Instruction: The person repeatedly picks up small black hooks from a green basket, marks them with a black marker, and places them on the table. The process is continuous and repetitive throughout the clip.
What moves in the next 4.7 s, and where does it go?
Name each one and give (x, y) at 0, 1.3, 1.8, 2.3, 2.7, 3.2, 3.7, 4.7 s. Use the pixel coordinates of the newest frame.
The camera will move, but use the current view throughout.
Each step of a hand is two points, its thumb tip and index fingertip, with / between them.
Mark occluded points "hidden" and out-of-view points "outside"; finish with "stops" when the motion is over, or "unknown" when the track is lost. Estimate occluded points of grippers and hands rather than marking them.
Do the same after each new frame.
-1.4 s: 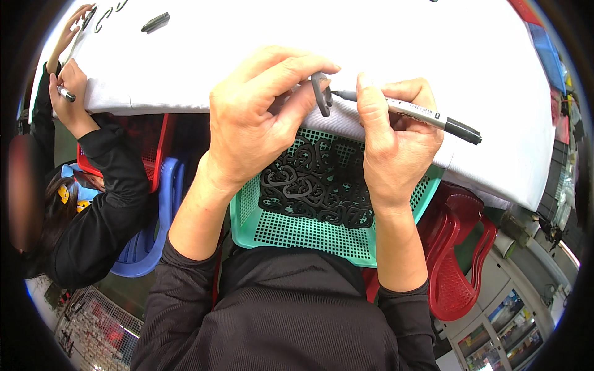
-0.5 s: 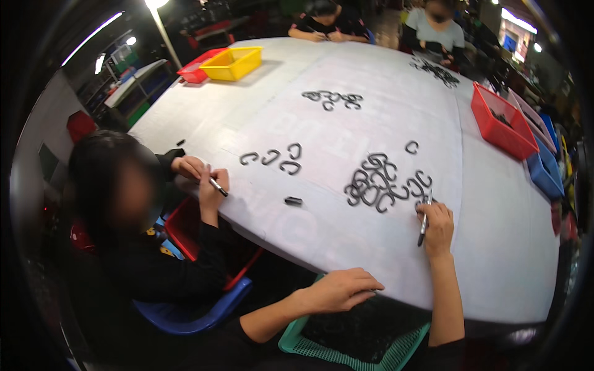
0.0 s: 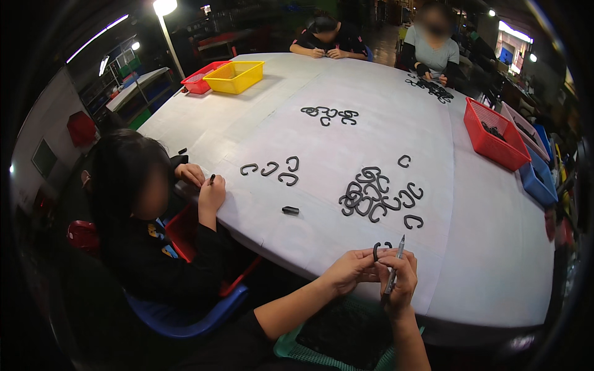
black marker pen: (394, 266) (402, 288) (396, 283) (395, 282) (401, 287) (398, 284) (394, 282) (379, 297)
black C-shaped hook: (380, 252) (367, 268) (366, 266) (367, 265) (366, 266) (357, 273) (355, 274) (350, 275)
left hand: (379, 252)/(390, 254) (360, 269)/(362, 263) (361, 269)/(361, 262) (361, 268)/(360, 262) (359, 267)/(359, 259) (351, 268)/(355, 259) (347, 271)/(355, 261) (346, 275)/(352, 264)
right hand: (381, 264)/(385, 262) (391, 274)/(394, 280) (378, 269)/(383, 280) (376, 268)/(381, 279) (387, 271)/(393, 282) (380, 271)/(387, 278) (372, 272)/(378, 277) (363, 280)/(373, 269)

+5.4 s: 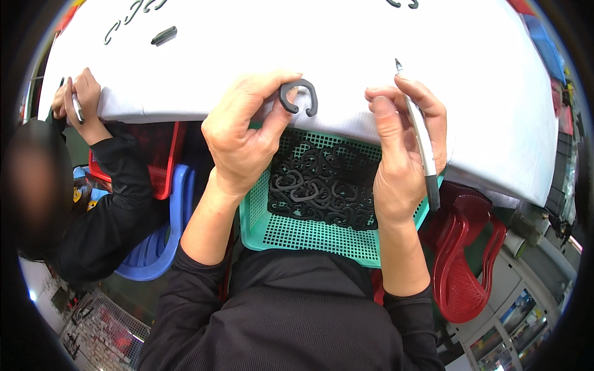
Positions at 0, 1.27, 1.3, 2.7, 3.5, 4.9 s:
black marker pen: (420, 134) (413, 109) (412, 111) (399, 111) (395, 99) (414, 19)
black C-shaped hook: (298, 96) (316, 68) (316, 68) (321, 69) (306, 98) hidden
left hand: (291, 96)/(294, 73) (300, 77)/(300, 64) (301, 78)/(301, 65) (307, 79)/(306, 65) (301, 91)/(306, 72) (327, 158)/(343, 140)
right hand: (382, 102)/(396, 80) (371, 85)/(379, 85) (367, 86)/(378, 90) (356, 86)/(370, 97) (343, 85)/(358, 92) (397, 6)/outside

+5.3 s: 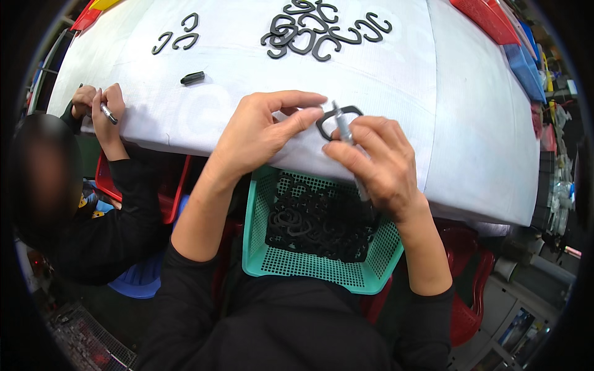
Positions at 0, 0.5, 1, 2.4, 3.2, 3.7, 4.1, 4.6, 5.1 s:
black marker pen: (347, 144) (412, 163) (395, 157) (384, 157) (369, 162) (391, 173) (384, 163) (391, 159) (378, 162)
black C-shaped hook: (338, 122) (331, 122) (307, 139) (304, 147) (318, 129) (315, 132) (328, 135) (327, 128) (326, 127)
left hand: (313, 118)/(323, 108) (317, 126)/(323, 117) (311, 130)/(316, 118) (306, 139)/(308, 122) (312, 132)/(312, 120) (308, 134)/(309, 120) (305, 138)/(322, 122) (315, 135)/(315, 121) (318, 132)/(318, 119)
right hand: (343, 154)/(337, 145) (387, 142)/(387, 125) (365, 133)/(373, 142) (353, 134)/(364, 151) (333, 138)/(346, 151) (353, 131)/(363, 126) (344, 133)/(351, 128) (360, 137)/(369, 132) (342, 139)/(355, 151)

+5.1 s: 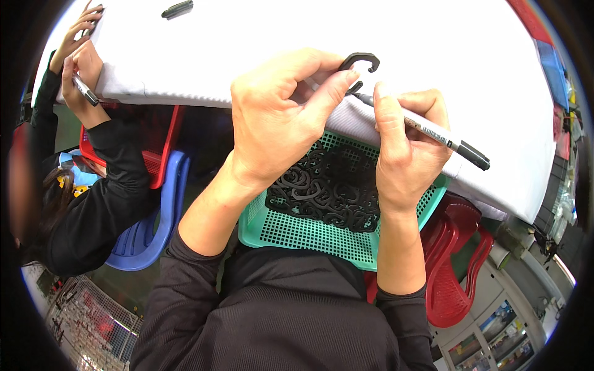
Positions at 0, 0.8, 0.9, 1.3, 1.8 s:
black marker pen: (422, 128) (416, 127) (420, 131) (444, 137) (419, 122)
black C-shaped hook: (358, 71) (357, 77) (358, 77) (344, 97) (335, 103)
left hand: (345, 77)/(345, 60) (342, 82)/(344, 67) (342, 82)/(343, 67) (329, 91)/(342, 69) (323, 91)/(339, 73)
right hand: (378, 90)/(393, 108) (370, 93)/(385, 110) (377, 97)/(391, 113) (407, 101)/(419, 120) (371, 94)/(384, 109)

